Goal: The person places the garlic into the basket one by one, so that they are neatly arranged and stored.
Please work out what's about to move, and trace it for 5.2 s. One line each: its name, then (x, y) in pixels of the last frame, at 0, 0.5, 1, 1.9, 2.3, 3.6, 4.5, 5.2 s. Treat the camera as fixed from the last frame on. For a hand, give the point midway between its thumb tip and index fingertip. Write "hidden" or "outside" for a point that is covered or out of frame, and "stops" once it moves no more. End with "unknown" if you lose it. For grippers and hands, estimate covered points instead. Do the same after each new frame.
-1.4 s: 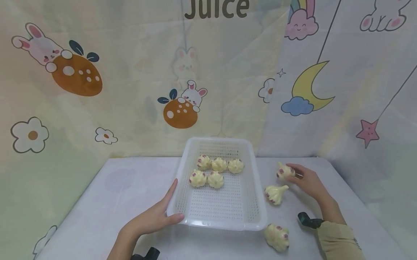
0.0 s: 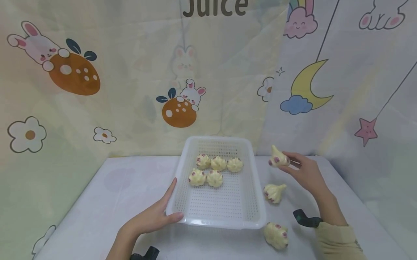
garlic bulb: (278, 159) (272, 159) (265, 160) (252, 166) (246, 169) (244, 173) (234, 176) (230, 176)
right hand: (284, 161) (279, 163) (270, 163) (256, 170) (248, 172) (247, 176) (239, 176) (235, 181)

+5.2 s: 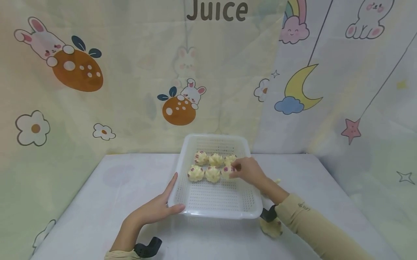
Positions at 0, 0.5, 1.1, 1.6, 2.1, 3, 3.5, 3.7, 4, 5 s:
garlic bulb: (270, 227) (270, 227) (270, 227) (270, 227) (270, 227) (270, 227) (270, 227) (269, 224) (266, 221) (270, 197)
right hand: (233, 176) (231, 176) (231, 178) (231, 177) (231, 173) (263, 183) (270, 216) (271, 221) (269, 220) (273, 201)

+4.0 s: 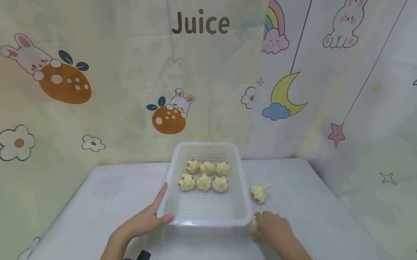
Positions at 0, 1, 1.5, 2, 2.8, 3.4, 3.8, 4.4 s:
garlic bulb: (256, 227) (259, 203) (258, 192) (242, 189) (208, 181) (198, 183) (192, 186) (189, 197)
right hand: (259, 226) (263, 207) (264, 195) (247, 190) (212, 182) (203, 188) (199, 191) (194, 201)

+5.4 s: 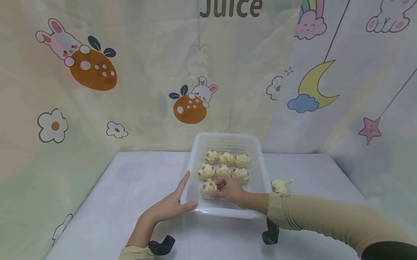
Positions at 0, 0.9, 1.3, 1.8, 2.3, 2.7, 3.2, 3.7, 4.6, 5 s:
garlic bulb: (281, 187) (281, 187) (281, 187) (281, 187) (281, 187) (282, 187) (283, 186) (287, 180) (287, 178) (290, 171)
right hand: (214, 192) (213, 187) (235, 165) (299, 162) (294, 186) (283, 188) (282, 189) (289, 184) (290, 182) (294, 176)

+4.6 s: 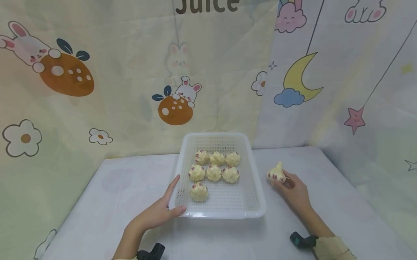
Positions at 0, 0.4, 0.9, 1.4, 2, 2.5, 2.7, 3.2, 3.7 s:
garlic bulb: (276, 174) (278, 167) (274, 161) (241, 169) (221, 182) (219, 190) (219, 191) stops
right hand: (281, 177) (283, 171) (280, 166) (247, 174) (226, 189) (223, 194) (222, 196) (221, 195) (220, 192)

